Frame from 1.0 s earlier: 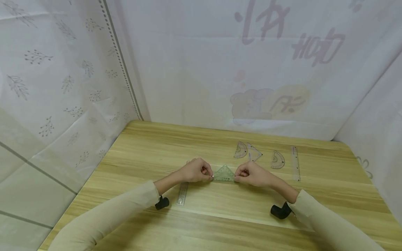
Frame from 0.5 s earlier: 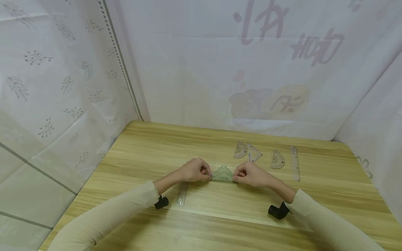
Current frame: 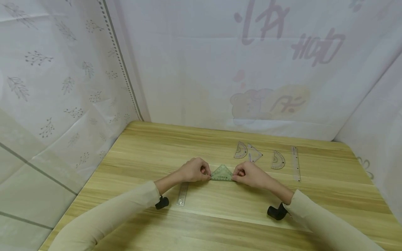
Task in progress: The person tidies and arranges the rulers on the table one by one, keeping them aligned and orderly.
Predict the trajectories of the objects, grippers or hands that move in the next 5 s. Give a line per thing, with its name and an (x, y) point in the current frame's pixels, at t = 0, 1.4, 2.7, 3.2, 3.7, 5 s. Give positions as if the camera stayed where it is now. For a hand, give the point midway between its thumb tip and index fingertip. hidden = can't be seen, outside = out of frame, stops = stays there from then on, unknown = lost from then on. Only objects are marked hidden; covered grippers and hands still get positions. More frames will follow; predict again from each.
left hand: (205, 179) (204, 171) (214, 167) (219, 165) (220, 163) (226, 157)
right hand: (229, 181) (233, 171) (240, 165) (243, 161) (243, 158) (241, 150)

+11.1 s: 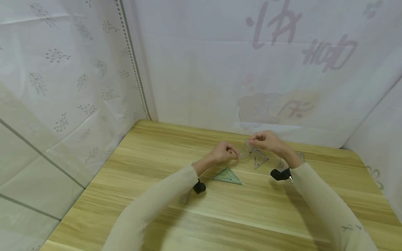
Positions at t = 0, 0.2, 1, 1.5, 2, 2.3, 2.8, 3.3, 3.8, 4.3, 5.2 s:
clear plastic protractor: (246, 151) (245, 151) (247, 154) (245, 157) (246, 160) (246, 161) (245, 164) (247, 167) (250, 173) (254, 178) (259, 185)
left hand: (234, 158) (234, 158) (235, 163) (234, 166) (234, 170) (234, 170) (233, 173) (234, 177) (238, 185) (243, 191) (248, 198)
right hand: (245, 143) (245, 143) (245, 146) (245, 150) (246, 153) (246, 154) (247, 157) (248, 160) (250, 165) (252, 169) (254, 176)

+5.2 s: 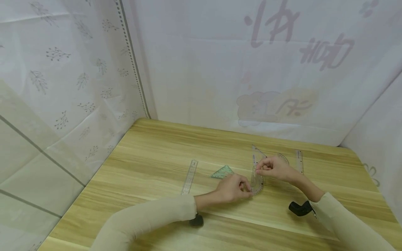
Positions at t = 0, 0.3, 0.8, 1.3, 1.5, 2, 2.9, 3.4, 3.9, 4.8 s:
left hand: (247, 195) (246, 196) (246, 196) (245, 196) (245, 195) (244, 192) (240, 174) (241, 169) (243, 170) (247, 162)
right hand: (253, 174) (253, 174) (252, 175) (251, 175) (250, 175) (249, 175) (257, 166) (259, 162) (259, 161) (260, 153)

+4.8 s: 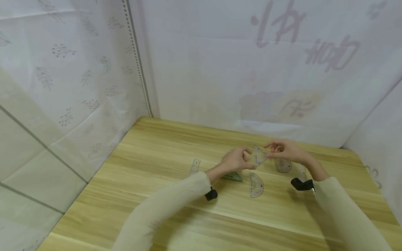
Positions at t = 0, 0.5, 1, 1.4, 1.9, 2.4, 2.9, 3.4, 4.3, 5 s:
right hand: (262, 153) (263, 150) (263, 148) (259, 147) (255, 148) stops

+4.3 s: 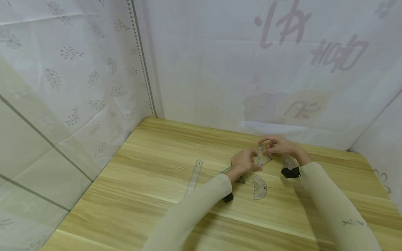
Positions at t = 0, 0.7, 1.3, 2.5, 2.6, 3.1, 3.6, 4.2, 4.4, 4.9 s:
clear triangle set square: (264, 158) (264, 157) (264, 157) (263, 154) (263, 154) (261, 156) (256, 159) (252, 165) (252, 166) (249, 169)
left hand: (256, 162) (255, 165) (254, 166) (251, 163) (251, 163) (248, 166) (243, 169) (239, 175) (238, 176) (236, 180)
right hand: (257, 148) (257, 148) (260, 148) (259, 144) (259, 145) (257, 147) (252, 149) (247, 154) (246, 154) (244, 157)

